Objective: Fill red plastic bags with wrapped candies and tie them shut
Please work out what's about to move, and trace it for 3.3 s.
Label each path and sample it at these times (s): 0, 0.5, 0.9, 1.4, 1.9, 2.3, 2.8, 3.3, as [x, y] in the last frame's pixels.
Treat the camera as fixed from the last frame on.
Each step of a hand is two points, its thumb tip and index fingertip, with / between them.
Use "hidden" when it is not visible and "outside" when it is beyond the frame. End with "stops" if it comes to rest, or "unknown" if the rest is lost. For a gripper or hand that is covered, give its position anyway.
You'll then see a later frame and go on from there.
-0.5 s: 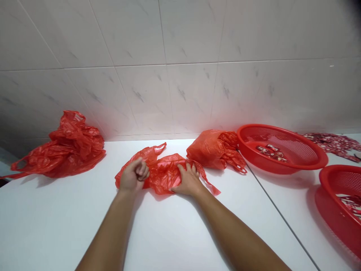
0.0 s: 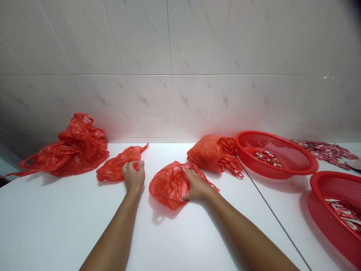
red plastic bag with long loose handles: [171, 184] [179, 185] [187, 188] [190, 193] [195, 195] [190, 190] [192, 191] [196, 191]
right hand: [185, 200]/[182, 167] [192, 208]/[187, 176] [198, 198]/[201, 185] [195, 191]/[189, 193] [196, 203]/[193, 187] [200, 178]/[197, 178] [215, 178]/[203, 182] [204, 188]/[206, 167]

